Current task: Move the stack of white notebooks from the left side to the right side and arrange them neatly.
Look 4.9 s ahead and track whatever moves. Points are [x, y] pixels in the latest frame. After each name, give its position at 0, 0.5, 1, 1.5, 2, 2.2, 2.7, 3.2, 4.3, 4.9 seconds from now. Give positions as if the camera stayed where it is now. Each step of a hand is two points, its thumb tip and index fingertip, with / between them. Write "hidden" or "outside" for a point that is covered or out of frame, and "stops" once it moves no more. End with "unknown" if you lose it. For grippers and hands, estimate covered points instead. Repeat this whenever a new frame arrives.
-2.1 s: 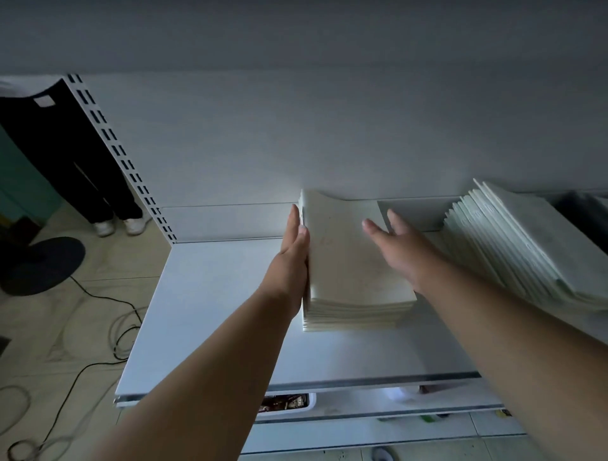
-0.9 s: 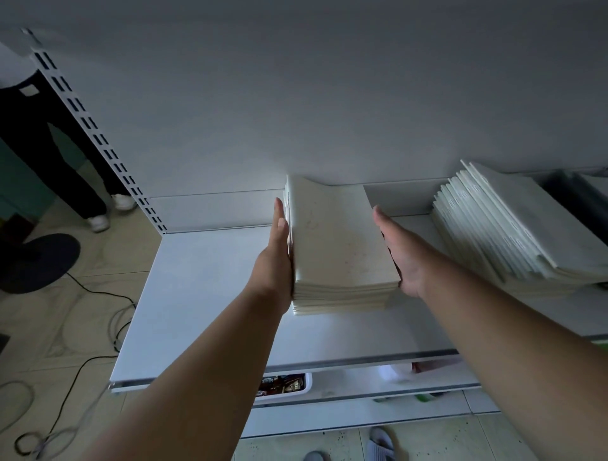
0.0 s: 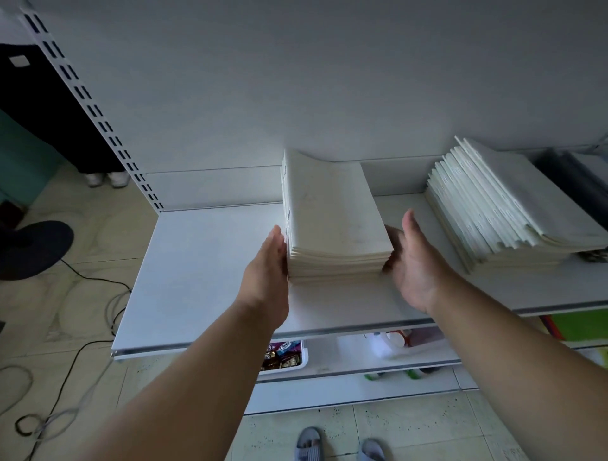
left hand: [283, 233]/[295, 230] [295, 282]/[290, 255] [296, 275]/[284, 252] [293, 276]/[287, 250] [297, 276]/[290, 250] [298, 276]/[294, 255] [304, 278]/[305, 266] [286, 204]/[285, 189] [283, 196]/[305, 199] [283, 178]/[289, 185]
right hand: [400, 211]/[364, 231] [359, 281]/[366, 239] [358, 275]/[372, 235] [356, 276]/[368, 248] [358, 276]/[367, 250] [358, 275]/[370, 248] [381, 211]/[368, 222] [365, 173]/[354, 197] [374, 180]/[344, 202] [383, 183]/[349, 199]

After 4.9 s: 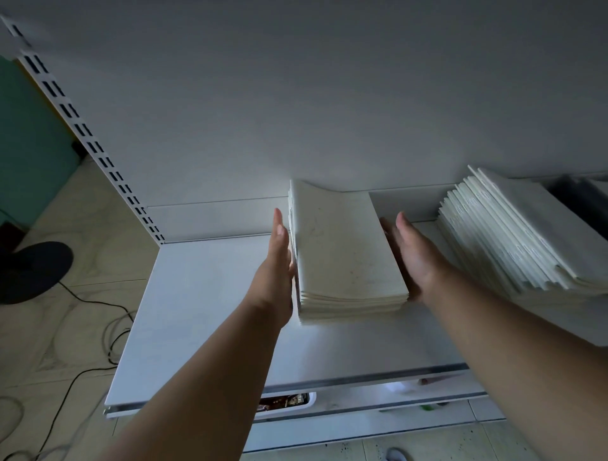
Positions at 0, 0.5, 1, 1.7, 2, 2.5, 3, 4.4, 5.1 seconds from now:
taller stack of white notebooks: [523, 238] [523, 238] [523, 238] [523, 238] [523, 238] [523, 238] [523, 238] [523, 238] [554, 248]
left hand: [292, 216]/[296, 218] [291, 214]/[316, 220] [292, 219]/[308, 219] [291, 216]/[322, 230] [289, 213]/[324, 228] [291, 205]/[307, 215] [299, 209]/[305, 211] [437, 309]/[439, 316] [554, 210]/[521, 249]
right hand: [396, 216]/[360, 232] [353, 239]/[364, 211] [310, 313]/[309, 237] [367, 209]/[353, 230] [369, 205]/[356, 222] [378, 205]/[359, 230] [375, 201]/[370, 202] [551, 220]/[542, 199] [543, 229]/[537, 194]

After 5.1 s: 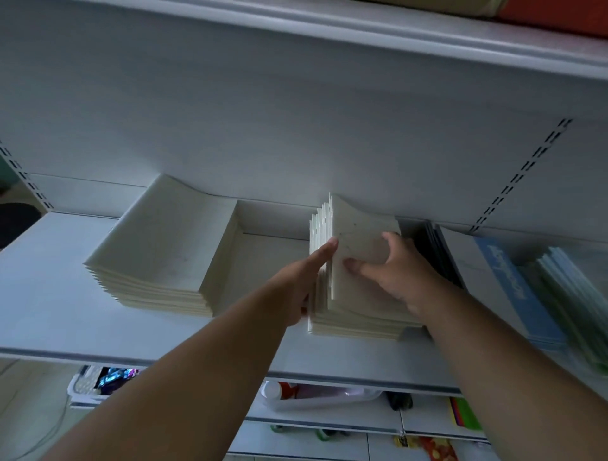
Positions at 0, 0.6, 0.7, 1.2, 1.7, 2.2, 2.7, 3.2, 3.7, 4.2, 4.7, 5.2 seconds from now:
taller stack of white notebooks: [361, 278] [347, 275] [325, 273] [314, 268] [312, 264] [314, 265] [314, 265] [311, 264] [309, 263] [308, 262] stops
white notebook with faint speckled cover: [369, 261] [351, 262] [329, 260] [318, 255] [316, 254] [317, 251] [317, 251] [314, 251] [313, 251] [311, 249] stops
left hand: [343, 238]/[342, 275] [318, 235]/[319, 253] [292, 239]/[309, 260] [279, 235]/[300, 255] [257, 250]/[281, 260] [285, 211]/[286, 226] [284, 203]/[292, 218] [264, 227]/[294, 242] [257, 292]/[274, 275] [260, 322]/[264, 291] [267, 311]/[256, 289] [274, 312]/[269, 293]
right hand: [341, 255]/[377, 229] [363, 256]/[353, 262] [347, 256]/[335, 265] [354, 230]/[324, 243] [372, 245]/[324, 254] [349, 219]/[343, 220] [347, 216]/[325, 228] [354, 248]/[322, 264] [365, 270]/[333, 277] [318, 336]/[324, 296] [320, 322]/[326, 295] [320, 323]/[324, 287]

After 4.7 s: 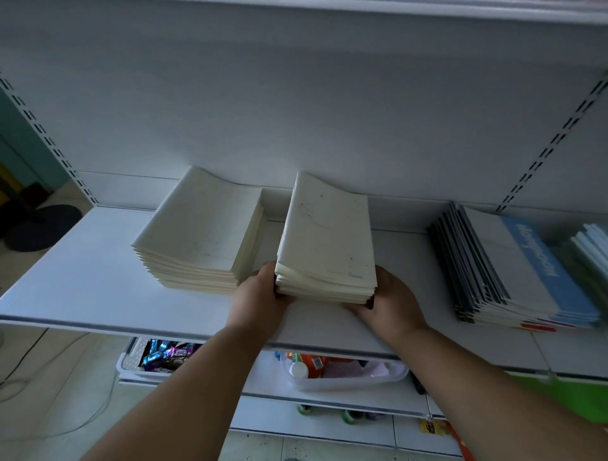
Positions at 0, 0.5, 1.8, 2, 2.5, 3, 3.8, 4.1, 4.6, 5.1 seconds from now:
left hand: [293, 290]/[282, 270] [299, 291]/[294, 273] [305, 278]/[292, 241] [298, 273]/[295, 249] [298, 283]/[292, 254] [275, 236]/[288, 233] [284, 228]/[294, 236] [288, 226]/[294, 231] [280, 207]/[310, 223] [269, 208]/[294, 215]
right hand: [344, 301]/[349, 276] [344, 302]/[347, 268] [347, 284]/[354, 251] [344, 294]/[355, 254] [344, 297]/[354, 252] [401, 233]/[357, 239] [372, 229]/[339, 238] [375, 224]/[343, 236] [371, 209]/[332, 221] [386, 221]/[344, 223]

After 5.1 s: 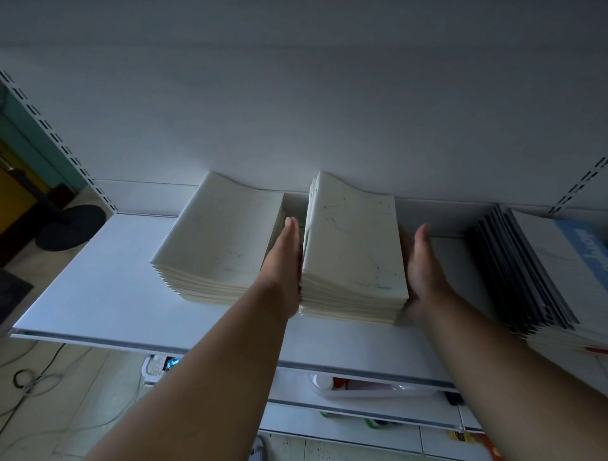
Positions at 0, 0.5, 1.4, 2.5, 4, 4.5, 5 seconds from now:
taller stack of white notebooks: [352, 251] [349, 253] [353, 257] [358, 254] [323, 248] [308, 249] [293, 245]
white notebook with faint speckled cover: [355, 239] [352, 237] [354, 237] [352, 237] [350, 241] [351, 241] [334, 240]
left hand: [293, 218]/[321, 224] [290, 254]/[302, 255] [306, 305]/[309, 283] [306, 288]/[327, 270] [214, 193]/[228, 184] [198, 212]/[212, 207] [201, 212]/[222, 216]
right hand: [423, 229]/[374, 230] [422, 244]/[377, 237] [411, 237]/[364, 248] [412, 240]/[366, 250] [384, 231]/[357, 243] [378, 236]/[352, 248] [360, 238]/[334, 250]

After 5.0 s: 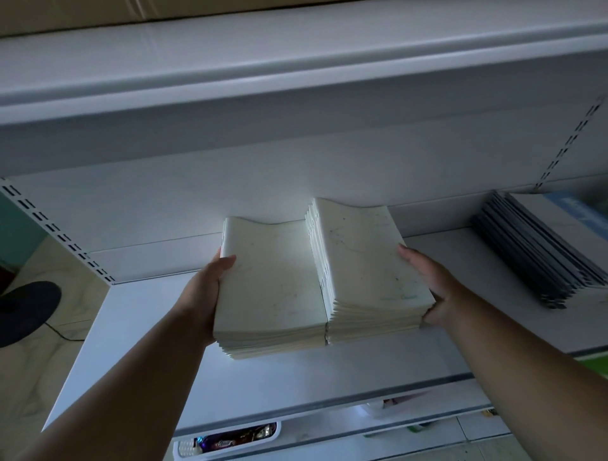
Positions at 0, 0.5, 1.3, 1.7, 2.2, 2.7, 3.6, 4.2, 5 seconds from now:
shorter stack of white notebooks: [271, 283] [264, 334] stops
taller stack of white notebooks: [369, 272] [368, 276] [364, 289] stops
white notebook with faint speckled cover: [371, 257] [368, 257] [328, 259] [247, 261] [267, 272] [252, 273] hidden hidden hidden
white notebook with blue star drawing: hidden hidden hidden [356, 256] [355, 257] [321, 261] [267, 271] [262, 271] [262, 271]
left hand: [235, 261]/[252, 259] [277, 238]/[265, 219] [304, 244]/[297, 246] [219, 244]/[220, 244] [241, 252]/[241, 246] [227, 236]/[230, 227] [235, 273]/[220, 227] [254, 267]/[228, 231] [273, 305]/[253, 245]
right hand: [397, 248]/[375, 266] [382, 230]/[377, 236] [360, 239]/[364, 246] [335, 262]/[343, 242] [323, 269]/[340, 239] [269, 275]/[287, 240] [309, 270]/[331, 240] [303, 269]/[315, 241] [308, 273]/[329, 241]

